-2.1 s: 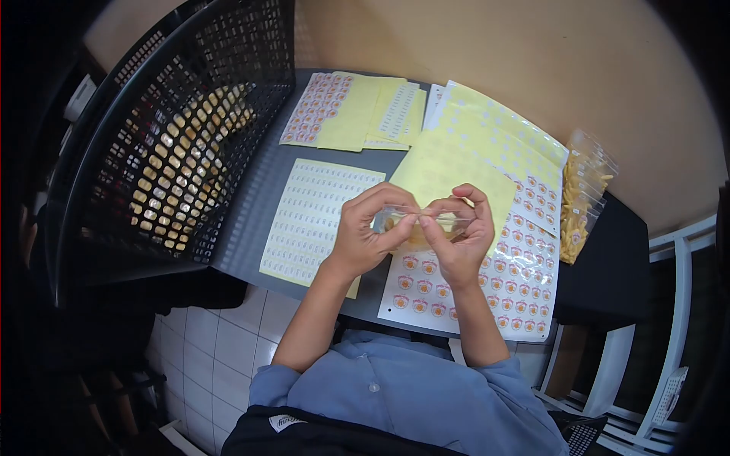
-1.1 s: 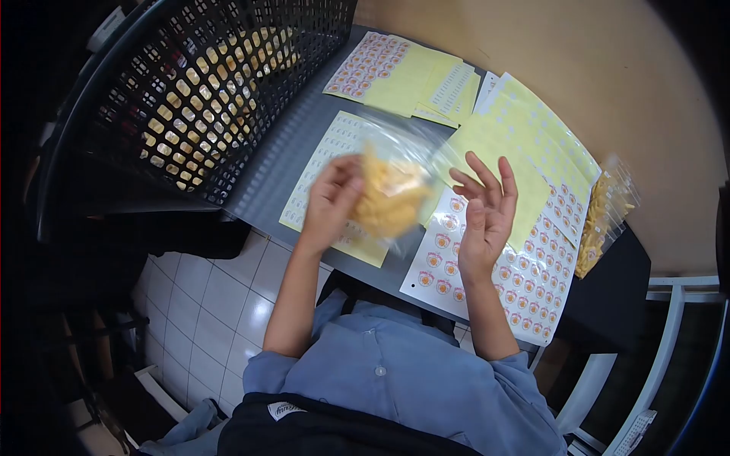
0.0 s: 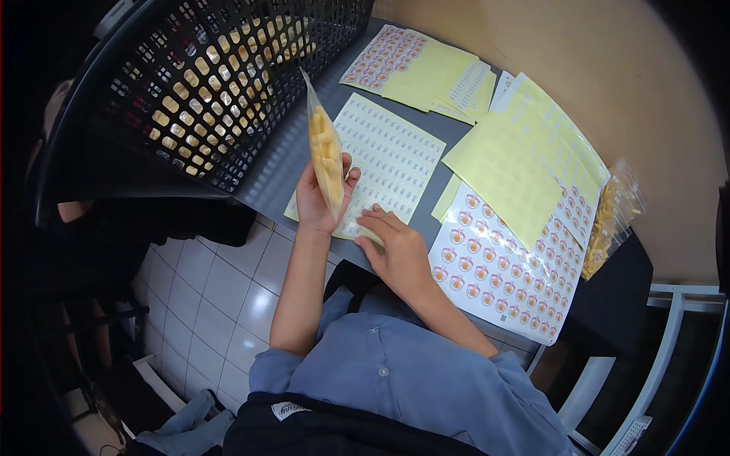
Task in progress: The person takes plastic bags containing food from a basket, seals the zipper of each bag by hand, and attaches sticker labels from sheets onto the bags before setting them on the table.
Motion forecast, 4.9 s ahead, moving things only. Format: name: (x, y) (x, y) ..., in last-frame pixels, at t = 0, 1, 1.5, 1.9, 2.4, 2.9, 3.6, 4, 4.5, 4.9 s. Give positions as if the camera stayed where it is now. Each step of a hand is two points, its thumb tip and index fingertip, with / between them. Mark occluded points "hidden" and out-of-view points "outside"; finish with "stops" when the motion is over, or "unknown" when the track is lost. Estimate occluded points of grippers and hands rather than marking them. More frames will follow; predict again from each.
clear zip bag of yellow snack sticks: (325, 154) (417, 176) (457, 195) (458, 207) (456, 206) (456, 208) (398, 131) (369, 99) (352, 96) (352, 93)
small white label sticker: hidden (466, 159) (485, 167) (464, 165) (450, 160) hidden hidden hidden hidden hidden
left hand: (313, 155)/(327, 144) (399, 163)/(400, 134) (458, 171)/(462, 165) (461, 176)/(465, 157) (450, 169)/(462, 164) (445, 170)/(457, 162) (360, 90)/(378, 88) (357, 81)/(374, 75) (348, 79)/(358, 76) (344, 79)/(357, 72)
right hand: (363, 241)/(364, 221) (470, 180)/(469, 170) (490, 175)/(490, 170) (477, 166)/(490, 130) (464, 161)/(481, 120) (460, 165)/(475, 124) (478, 110)/(478, 116) (425, 73)/(418, 64) (403, 64)/(399, 63) (406, 66)/(407, 66)

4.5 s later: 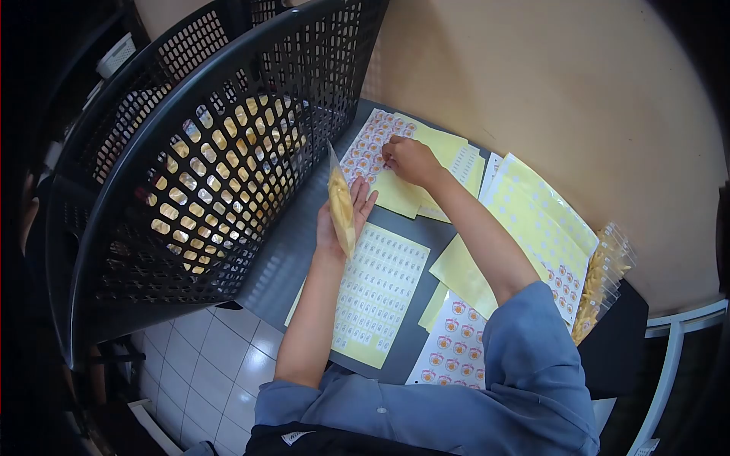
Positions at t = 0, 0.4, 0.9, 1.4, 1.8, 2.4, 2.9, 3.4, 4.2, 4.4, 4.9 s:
clear zip bag of yellow snack sticks: (341, 205) (340, 201) (342, 201) (344, 200) (379, 213) (451, 270) (457, 288) (458, 293) (457, 293) (454, 293) (455, 286)
small white label sticker: hidden hidden hidden hidden hidden (439, 224) (453, 245) (458, 254) (457, 254) (452, 251) (443, 245)
round pink and orange logo sticker: (384, 165) (386, 167) (393, 169) (393, 159) (435, 114) (539, 245) (473, 293) (461, 298) (459, 296) (458, 295) (452, 290)
right hand: (391, 163)/(387, 160) (394, 164)/(395, 164) (400, 167)/(402, 163) (396, 168)/(400, 164) (421, 152)/(438, 128) (487, 282)/(523, 251) (480, 294)/(480, 295) (471, 300)/(473, 299) (467, 300)/(473, 299) (463, 299)/(472, 296) (461, 300)/(464, 291)

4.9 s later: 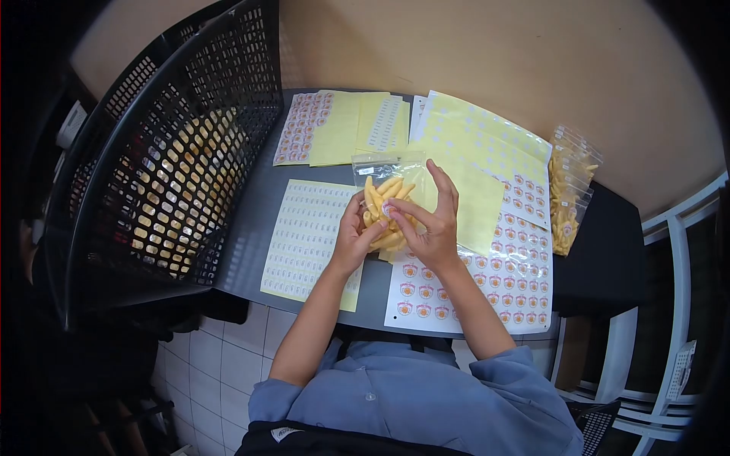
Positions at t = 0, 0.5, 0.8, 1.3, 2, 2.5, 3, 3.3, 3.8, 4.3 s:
clear zip bag of yellow snack sticks: (390, 204) (389, 202) (388, 202) (386, 209) (380, 212) (367, 208) (366, 203) (411, 167) (626, 219) (583, 187)
small white label sticker: (365, 170) (362, 170) (361, 170) (360, 176) (357, 182) (344, 184) (344, 176) (398, 122) (637, 204) hidden
round pink and orange logo sticker: (389, 209) (389, 206) (388, 207) (385, 213) (384, 218) (377, 223) (380, 213) (429, 177) (623, 225) hidden
left hand: (386, 223)/(377, 190) (381, 210)/(376, 188) (381, 210)/(376, 187) (377, 207)/(379, 192) (383, 209)/(379, 196) (372, 208)/(369, 195) (363, 206)/(361, 187) (366, 217)/(351, 175) (375, 208)/(373, 185) (375, 206)/(375, 190)
right hand: (399, 215)/(397, 203) (392, 213)/(390, 193) (398, 211)/(390, 191) (395, 217)/(387, 195) (392, 222)/(403, 175) (397, 224)/(418, 166) (399, 243)/(402, 202) (445, 213)/(456, 178) (610, 233)/(618, 229) (582, 206)/(585, 195)

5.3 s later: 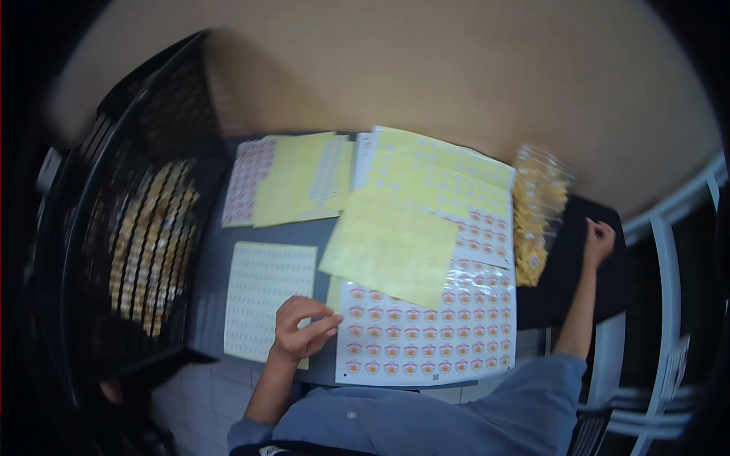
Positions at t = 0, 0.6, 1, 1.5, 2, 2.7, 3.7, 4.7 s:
clear zip bag of yellow snack sticks: hidden hidden hidden (176, 259) (205, 248) hidden (232, 345) (230, 345)
left hand: (340, 328)/(337, 320) (198, 375)/(194, 381) (173, 408)/(156, 410) (165, 406)/(149, 400) (158, 396)/(146, 390) (190, 403)/(179, 380) (214, 325)/(214, 319) (214, 331)/(205, 328)
right hand: (590, 219)/(594, 223) (354, 18)/(350, 6) (36, 228)/(35, 215) (149, 200)/(157, 181) (205, 210)/(215, 197) unknown

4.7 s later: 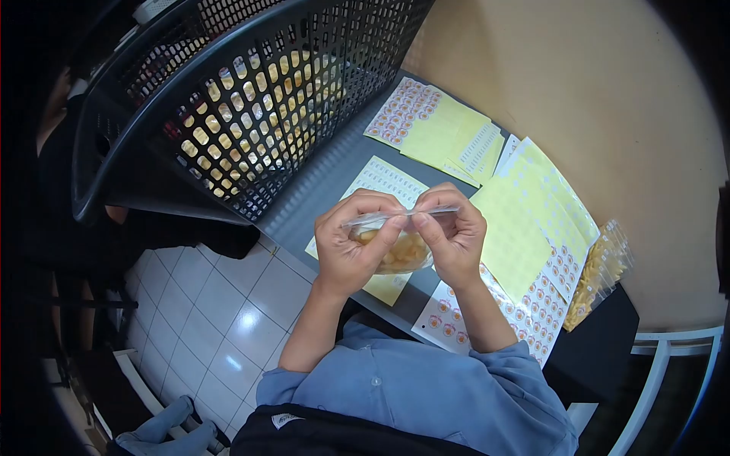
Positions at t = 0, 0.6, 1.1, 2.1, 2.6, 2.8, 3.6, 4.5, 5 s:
clear zip bag of yellow snack sticks: (394, 243) (413, 245) (409, 245) (412, 235) (423, 227) (428, 225) (312, 221) (320, 225) (349, 230)
left hand: (400, 219)/(394, 211) (417, 220)/(412, 214) (416, 229)/(391, 184) (394, 214)/(344, 159) (383, 206)/(344, 152) (371, 205)/(319, 153) (302, 213)/(337, 198) (306, 216)/(333, 197) (328, 218)/(337, 202)
right hand: (415, 219)/(417, 208) (432, 218)/(435, 212) (433, 223)/(435, 211) (442, 208)/(431, 204) (459, 196)/(446, 193) (464, 193)/(456, 188) (399, 225)/(400, 200) (364, 278)/(368, 265) (401, 258)/(404, 255)

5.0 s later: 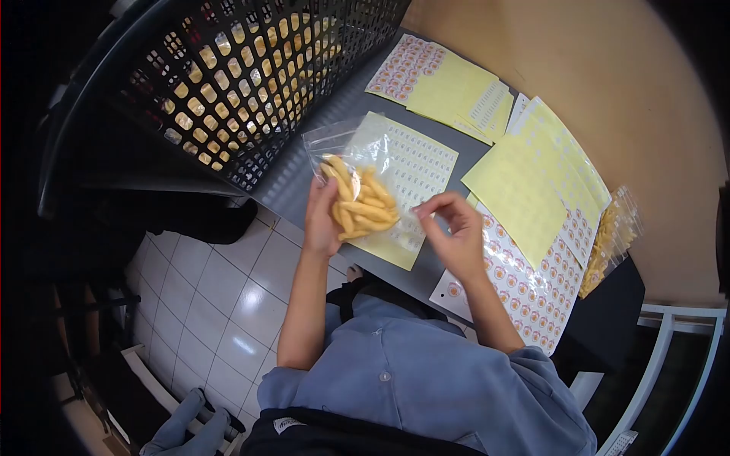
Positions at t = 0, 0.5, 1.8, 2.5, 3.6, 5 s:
clear zip bag of yellow snack sticks: (356, 192) (370, 197) (380, 225) stops
small white label sticker: (414, 210) (370, 159) (354, 178) (353, 182) (352, 192) (358, 187)
left hand: (333, 179)/(341, 161) (357, 183)/(357, 167) (365, 192)/(370, 175) (343, 183)/(365, 177) (356, 185)/(370, 183) (343, 180)/(370, 181)
right hand: (418, 220)/(422, 216) (379, 159)/(376, 157) (368, 177)/(362, 138) (367, 179)/(361, 139) (423, 119)/(416, 101) (427, 72)/(431, 69)

